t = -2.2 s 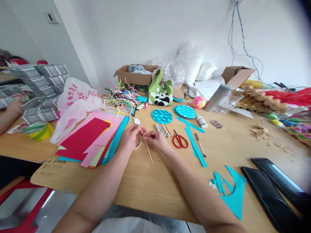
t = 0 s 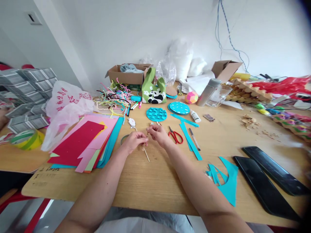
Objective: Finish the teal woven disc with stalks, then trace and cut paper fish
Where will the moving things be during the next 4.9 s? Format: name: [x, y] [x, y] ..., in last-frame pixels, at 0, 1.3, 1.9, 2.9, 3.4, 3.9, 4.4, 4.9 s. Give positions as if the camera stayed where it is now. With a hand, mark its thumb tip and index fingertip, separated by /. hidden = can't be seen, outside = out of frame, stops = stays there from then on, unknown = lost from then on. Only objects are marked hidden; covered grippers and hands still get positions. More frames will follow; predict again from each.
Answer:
twisted tan stalk: [147, 134] [138, 133] [137, 135] [143, 129] [147, 131] [149, 131] [150, 130] [145, 138]
left hand: [149, 139]/[147, 142] [138, 126]/[136, 129] [140, 127]/[139, 130] [146, 132]/[145, 135] [149, 139]/[148, 137] [149, 142]/[149, 139] [150, 140]/[150, 135] [148, 135]/[148, 134]
right hand: [145, 128]/[150, 133] [139, 136]/[136, 133] [140, 137]/[135, 137] [144, 129]/[144, 130] [148, 127]/[147, 127] [151, 125]/[152, 127] [152, 125]/[153, 126] [146, 130]/[148, 131]

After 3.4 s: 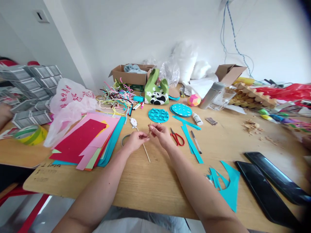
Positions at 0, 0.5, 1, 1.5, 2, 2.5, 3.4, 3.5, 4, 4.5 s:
red-handled scissors: [177, 138] [177, 138] [177, 138] [177, 138] [177, 138] [177, 138] [177, 138] [177, 138] [174, 138] [188, 163]
twisted tan stalk: [149, 131] [151, 132] [152, 131] [147, 139] [147, 139] [147, 142] [146, 132] stops
left hand: [150, 140]/[150, 138] [151, 142]/[150, 140] [152, 141]/[151, 135] [150, 136]/[150, 135] [150, 135]/[149, 135] [151, 137]/[150, 138] [141, 127]/[138, 123] [141, 127]/[138, 124] [143, 138]/[143, 137] [131, 146]/[133, 148]
right hand: [150, 127]/[149, 128] [153, 126]/[154, 127] [154, 125]/[155, 127] [149, 130]/[150, 131] [151, 126]/[149, 130] [148, 130]/[150, 134] [149, 134]/[150, 137] [150, 133]/[151, 136] [177, 137]/[177, 139] [194, 160]/[194, 168]

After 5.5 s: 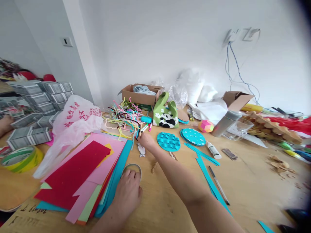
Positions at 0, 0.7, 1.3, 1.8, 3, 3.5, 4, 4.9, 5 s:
teal woven disc: [169, 141] [169, 141] [169, 141] [169, 141] [169, 141] [170, 138] [159, 201] [162, 192] [162, 192]
thin white tape roll: [132, 173] [132, 175] [136, 167] [125, 144] [116, 132] stops
left hand: [136, 185]/[139, 183] [134, 188]/[136, 187] [133, 180]/[137, 181] [122, 149]/[126, 151] [157, 140]/[156, 134] [158, 136]/[155, 130] [139, 202]/[135, 183] [146, 183]/[143, 172] [147, 175]/[145, 170]

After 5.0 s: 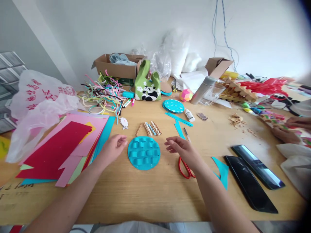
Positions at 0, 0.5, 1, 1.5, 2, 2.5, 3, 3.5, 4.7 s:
twisted tan stalk: [157, 127] [157, 128] [160, 121] [144, 145] [146, 146] [157, 149] [165, 154] [160, 155] [157, 161]
left hand: [128, 141]/[127, 139] [139, 131]/[135, 134] [144, 130]/[143, 131] [151, 149]/[147, 152] [152, 151]/[146, 154] [152, 156]/[151, 151] [153, 164]/[154, 161] [154, 165]/[153, 166] [148, 166]/[151, 167]
right hand: [169, 141]/[166, 142] [161, 129]/[162, 131] [162, 129]/[162, 133] [152, 152]/[151, 157] [148, 158]/[149, 159] [156, 159]/[156, 160] [160, 163]/[161, 164] [154, 167]/[156, 166] [156, 165]/[156, 171]

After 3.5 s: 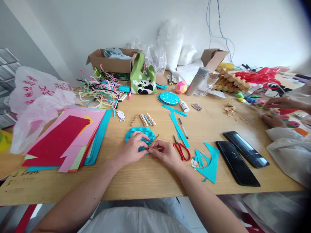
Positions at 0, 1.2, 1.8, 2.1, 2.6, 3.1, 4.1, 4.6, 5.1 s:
twisted tan stalk: [154, 141] [151, 147] stops
left hand: [149, 150]/[148, 151] [143, 152]/[146, 153] [143, 153]/[148, 148] [142, 152]/[147, 149] [143, 152]/[146, 151] [143, 152]/[146, 150] [148, 148]/[149, 146] stops
right hand: [149, 151]/[151, 151] [150, 150]/[151, 156] [151, 151]/[150, 156] [150, 151]/[151, 158] [150, 150]/[150, 156] [149, 150]/[151, 157] [151, 151]/[152, 158] [150, 153]/[149, 153] [151, 152]/[149, 154]

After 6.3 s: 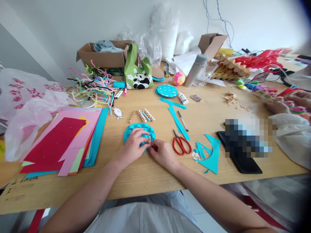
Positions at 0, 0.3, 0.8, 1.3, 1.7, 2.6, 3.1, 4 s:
teal woven disc: [140, 137] [140, 137] [140, 137] [139, 137] [139, 137] [139, 139] [139, 138] [134, 143]
twisted tan stalk: [140, 116] [140, 116] [140, 116] [140, 116] [140, 116] [140, 116] [136, 111] [129, 131]
left hand: [149, 143]/[150, 144] [149, 143]/[150, 144] [149, 143]/[150, 144] [150, 144]/[150, 143] [150, 146]/[149, 143] [128, 133]/[134, 128] [127, 130]/[131, 127] [129, 128]/[127, 129]
right hand: [150, 148]/[149, 150] [151, 147]/[150, 151] [151, 147]/[150, 151] [147, 151]/[150, 147] [172, 130]/[161, 136] [143, 119]/[144, 122] [142, 114]/[143, 117] [132, 134]/[135, 137]

